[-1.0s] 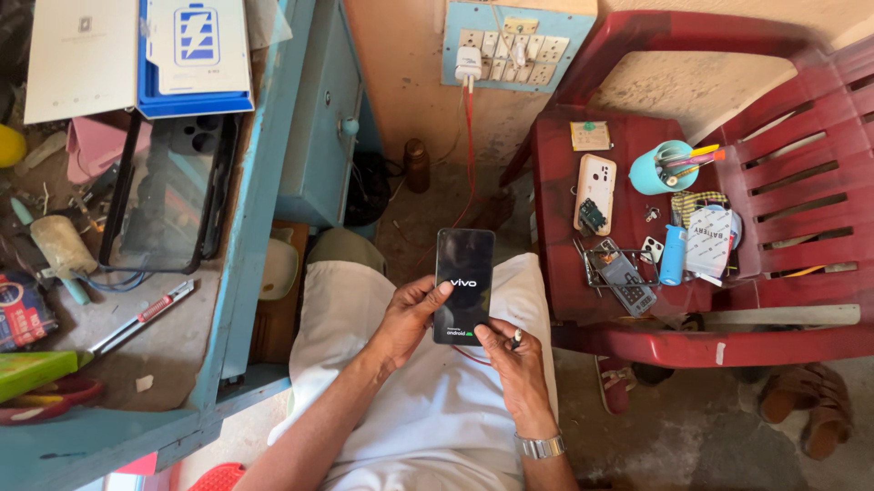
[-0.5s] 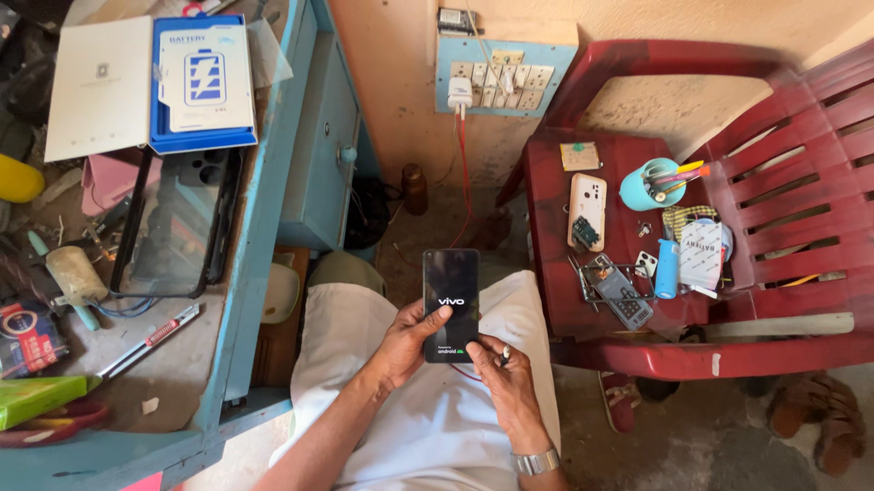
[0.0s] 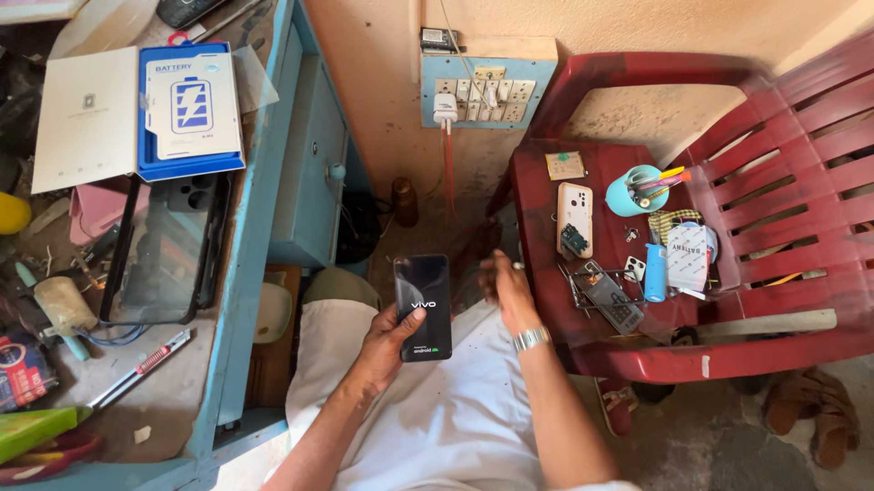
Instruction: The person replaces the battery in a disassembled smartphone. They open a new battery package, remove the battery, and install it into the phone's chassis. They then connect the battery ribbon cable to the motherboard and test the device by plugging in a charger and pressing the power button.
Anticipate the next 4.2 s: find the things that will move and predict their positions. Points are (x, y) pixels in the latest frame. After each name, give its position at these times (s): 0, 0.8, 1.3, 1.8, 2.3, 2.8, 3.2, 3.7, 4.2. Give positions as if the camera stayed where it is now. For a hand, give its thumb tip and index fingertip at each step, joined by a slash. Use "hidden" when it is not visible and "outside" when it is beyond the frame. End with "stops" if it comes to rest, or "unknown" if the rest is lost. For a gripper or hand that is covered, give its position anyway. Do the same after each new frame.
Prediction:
black Vivo smartphone: (423, 307) (479, 311) (649, 282) (692, 258) (681, 258) (686, 255) stops
hollow grey phone frame: (576, 288) (576, 288) (576, 288) (588, 275) (591, 274) (604, 266) (583, 251) (476, 305) (441, 317)
left hand: (420, 311)/(432, 304) (493, 295)/(499, 290) (571, 278)/(571, 280) (596, 265)/(579, 281) (593, 271)/(585, 275) (576, 261)/(573, 262) (552, 266)/(549, 267) (450, 296)/(465, 275) (416, 302)/(431, 287)
right hand: (493, 238)/(476, 252) (517, 329)/(499, 327) (695, 286)/(684, 286) (713, 245)/(715, 246) (699, 245)/(700, 249) (701, 247)/(711, 262) (675, 241)/(653, 240) (554, 313)/(544, 306) (566, 279)/(573, 275)

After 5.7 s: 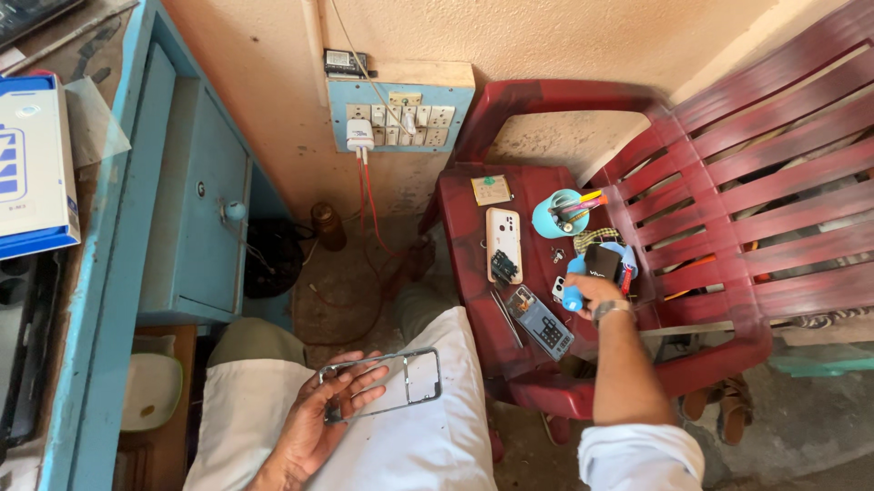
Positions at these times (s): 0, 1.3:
hollow grey phone frame: (381, 385) (446, 461)
blue handheld rotary tool: (574, 285) outside
left hand: (346, 373)/(361, 357) (419, 443)/(425, 435)
right hand: (555, 275)/(564, 280) outside

